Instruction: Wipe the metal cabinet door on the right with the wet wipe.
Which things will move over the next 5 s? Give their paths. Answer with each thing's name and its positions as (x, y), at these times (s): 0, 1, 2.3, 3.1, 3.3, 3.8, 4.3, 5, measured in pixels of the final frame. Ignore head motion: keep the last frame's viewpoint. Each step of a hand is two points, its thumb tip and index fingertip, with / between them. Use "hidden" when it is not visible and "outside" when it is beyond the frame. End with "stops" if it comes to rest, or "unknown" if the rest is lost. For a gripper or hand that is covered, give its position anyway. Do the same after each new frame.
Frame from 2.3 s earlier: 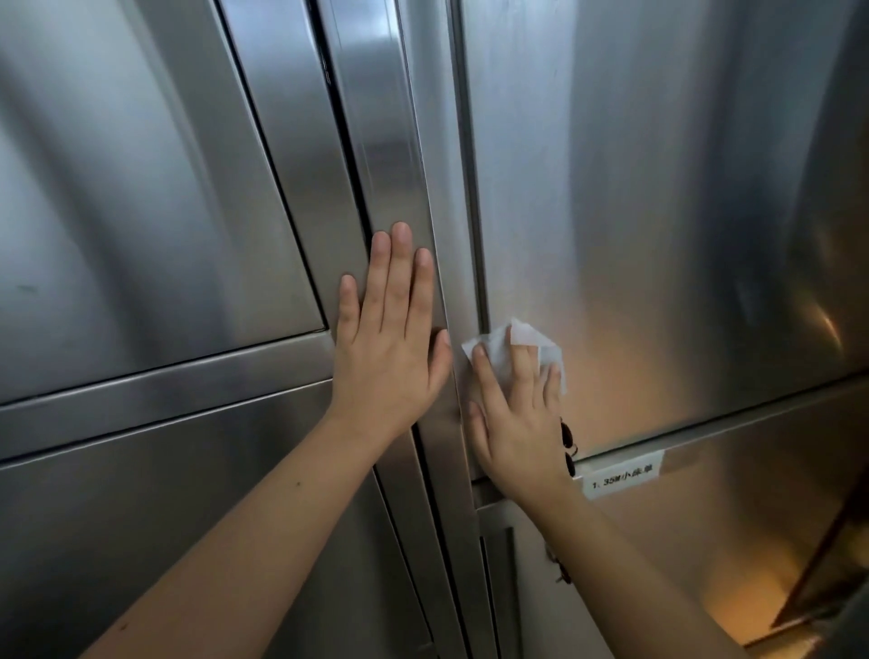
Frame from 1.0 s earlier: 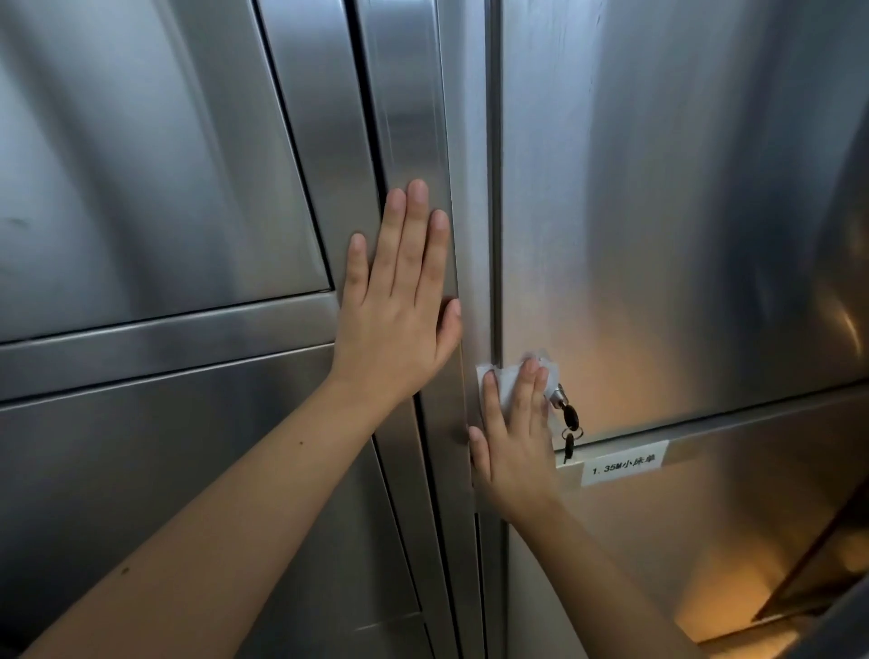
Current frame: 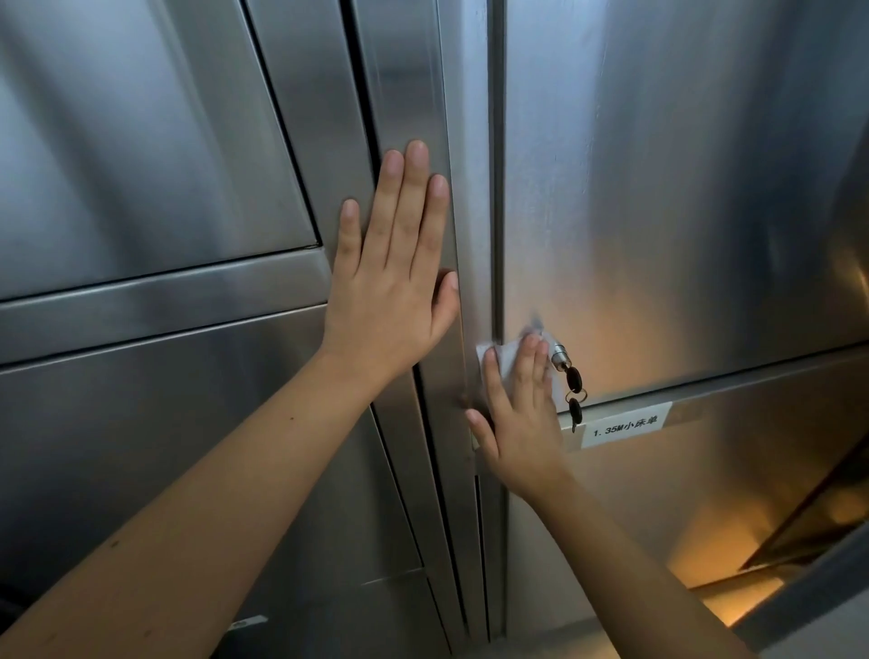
white wet wipe: (517, 367) (515, 423) (514, 370) outside outside hidden hidden hidden
left hand: (440, 259)/(424, 164) (440, 262)/(424, 165) (442, 278)/(432, 190) outside outside unknown
right hand: (471, 398)/(497, 343) (473, 455)/(495, 409) (469, 403)/(493, 359) outside outside unknown

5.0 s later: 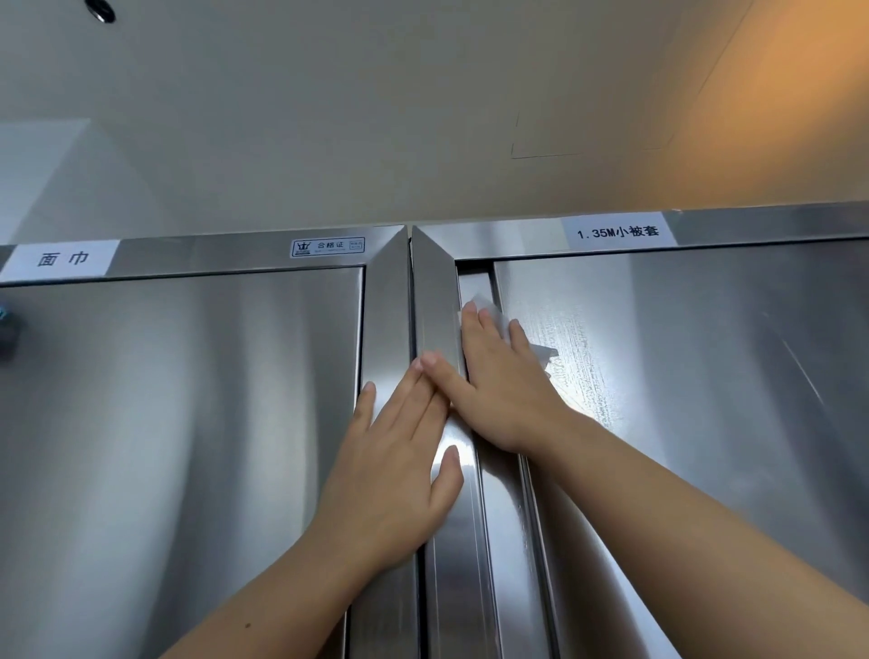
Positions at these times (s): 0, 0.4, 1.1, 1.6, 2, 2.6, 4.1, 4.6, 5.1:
white wet wipe: (496, 332) (490, 304) (492, 302) (492, 308) (493, 299) (506, 354) (549, 652) outside outside
left hand: (452, 444)/(450, 370) (451, 447)/(446, 374) (447, 450)/(445, 373) (442, 455)/(439, 381) (419, 466)/(415, 396) (407, 480)/(404, 401) outside/(405, 564) outside/(408, 624) outside
right hand: (425, 351)/(459, 297) (423, 306)/(457, 270) (419, 321)/(452, 274) (422, 330)/(449, 282) (419, 316)/(457, 270) (424, 413)/(465, 327) outside/(493, 583) outside/(496, 613) outside/(499, 626)

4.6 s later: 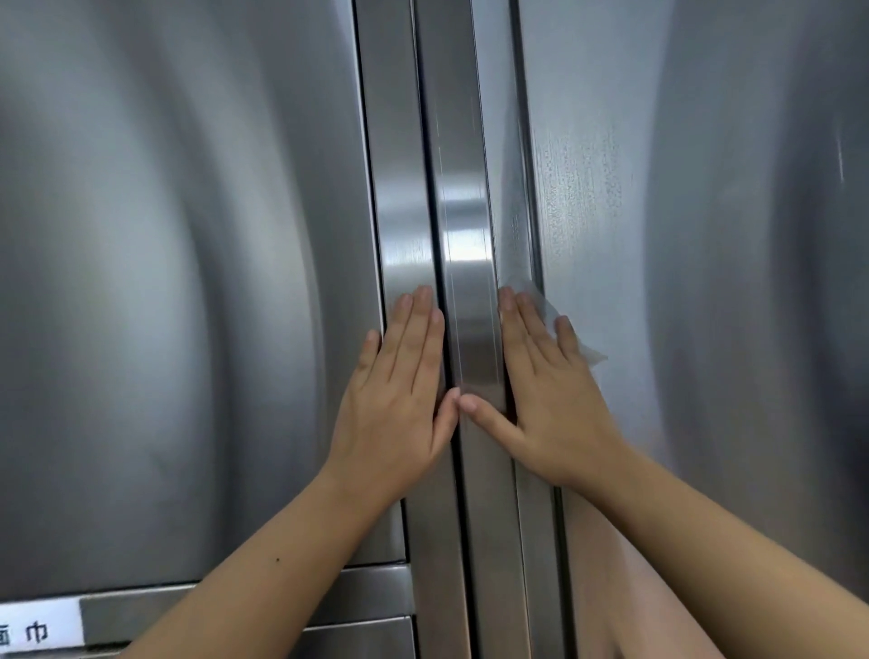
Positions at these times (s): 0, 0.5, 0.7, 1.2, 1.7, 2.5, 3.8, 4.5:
white wet wipe: (540, 322) (542, 332) (549, 427) (550, 442) (557, 506) (558, 520) outside outside
left hand: (451, 378)/(430, 305) (446, 422)/(431, 344) (445, 444)/(432, 368) (457, 504)/(436, 425) (463, 556)/(441, 476) (463, 572)/(446, 491) outside/(461, 594) outside/(466, 637)
right hand: (457, 392)/(499, 294) (463, 400)/(501, 306) (473, 503)/(511, 403) (471, 512)/(511, 408) (484, 581)/(521, 476) (485, 600)/(518, 484) outside outside

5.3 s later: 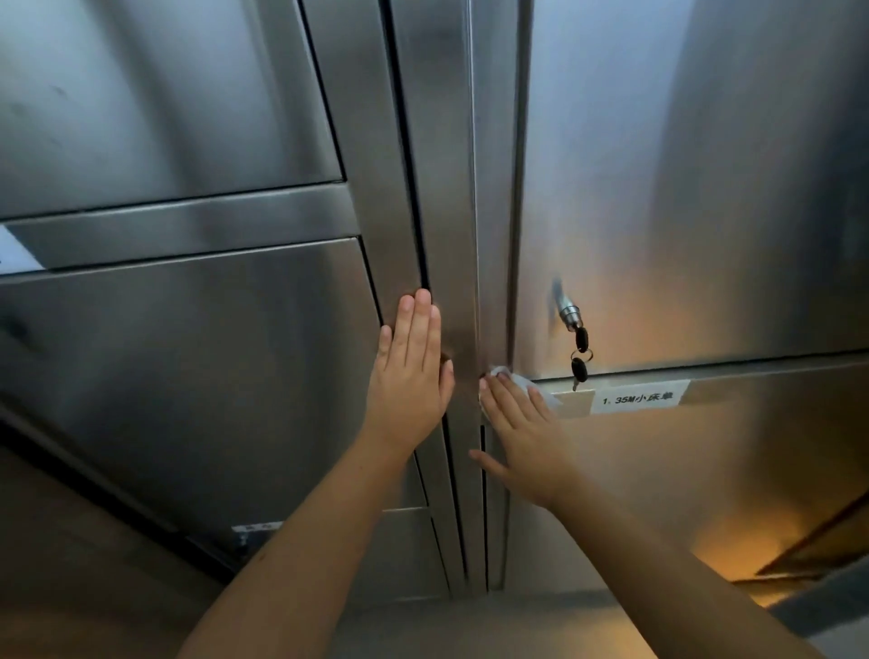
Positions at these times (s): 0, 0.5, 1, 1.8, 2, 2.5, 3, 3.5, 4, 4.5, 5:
white wet wipe: (516, 391) (518, 391) (518, 397) (525, 428) (523, 457) (520, 456) (523, 446) (527, 436) (525, 451) (521, 457) (519, 477)
left hand: (444, 354)/(425, 295) (449, 378)/(429, 328) (464, 409)/(449, 369) (484, 447)/(462, 419) stops
right hand: (466, 445)/(482, 376) (472, 448)/(486, 384) (483, 445)/(487, 388) (478, 464)/(493, 417) (484, 477)/(500, 441) (499, 463)/(506, 448) (494, 453)/(505, 433) (499, 444)/(502, 419) (499, 453)/(501, 439) (489, 484)/(497, 441) (483, 510)/(497, 457)

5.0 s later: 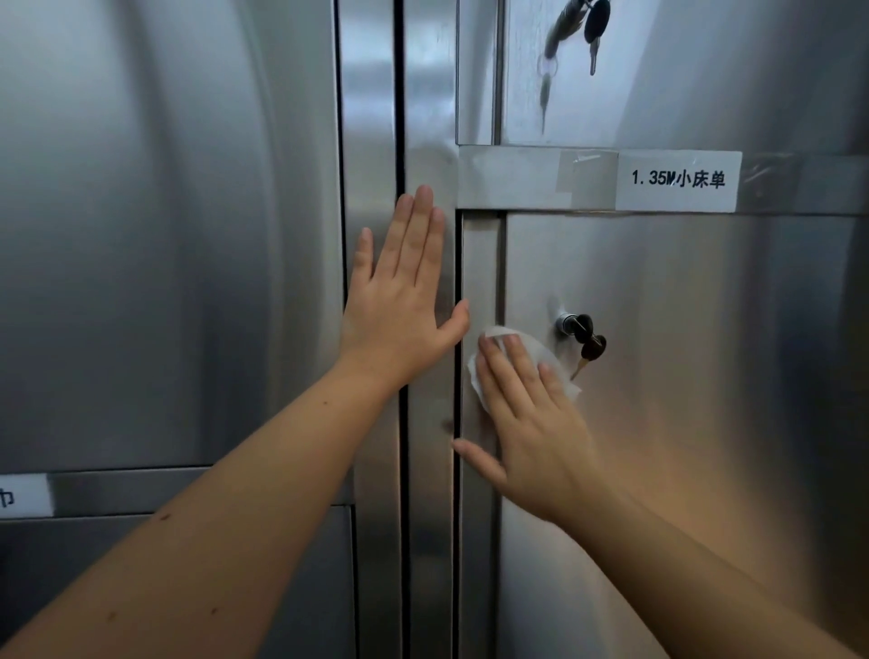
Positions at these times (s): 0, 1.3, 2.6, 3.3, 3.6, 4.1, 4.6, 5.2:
white wet wipe: (517, 370) (516, 428) (519, 524) (521, 542) (523, 519) (519, 504) (517, 535) (512, 599)
left hand: (463, 295)/(430, 204) (463, 404)/(424, 328) (466, 443)/(425, 362) (464, 472)/(427, 390) (468, 483)/(426, 407) (465, 484)/(426, 406) (458, 536)/(431, 457) (458, 575)/(432, 512)
right hand: (452, 433)/(478, 354) (453, 494)/(477, 407) (468, 584)/(486, 503) (468, 598)/(492, 513) (461, 569)/(490, 488) (454, 557)/(486, 477) (458, 585)/(490, 508) outside/(489, 571)

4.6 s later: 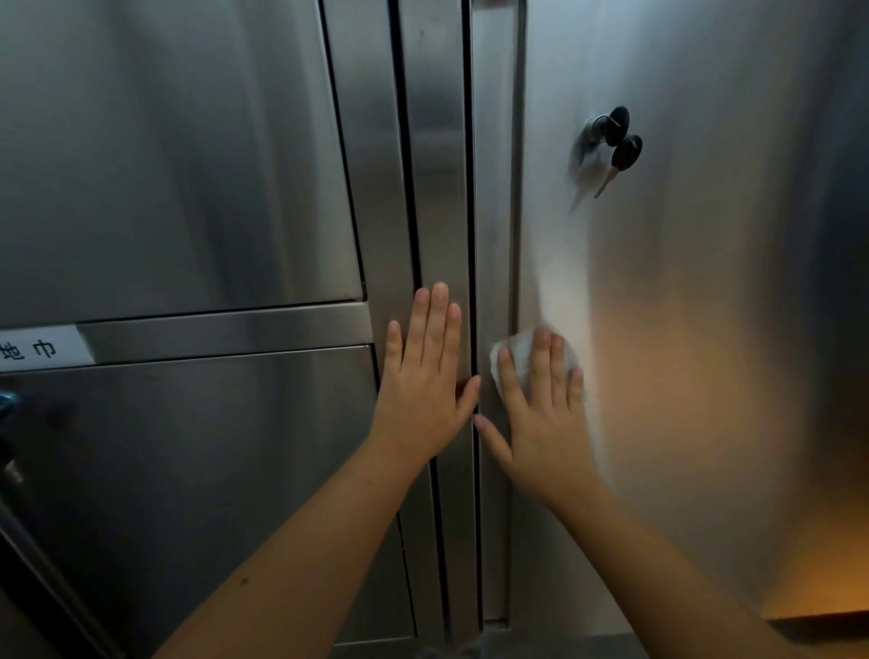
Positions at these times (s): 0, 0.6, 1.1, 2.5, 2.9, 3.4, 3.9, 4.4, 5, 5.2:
white wet wipe: (534, 367) (527, 425) (523, 462) (522, 534) (522, 586) (521, 589) (521, 552) (521, 543) (519, 547) (518, 573)
left hand: (476, 370)/(446, 294) (477, 405)/(450, 347) (478, 464)/(452, 419) (479, 549)/(461, 509) (479, 558)/(462, 514) (486, 562)/(464, 515) (488, 561)/(453, 507) (491, 565)/(459, 506) (480, 561)/(457, 505) (482, 559)/(456, 506)
right hand: (478, 410)/(507, 346) (479, 471)/(506, 405) (480, 502)/(505, 441) (482, 558)/(505, 512) (486, 615)/(506, 563) (490, 622)/(507, 567) (480, 578)/(508, 531) (475, 575)/(506, 524) (474, 572)/(509, 525) (478, 604)/(506, 551)

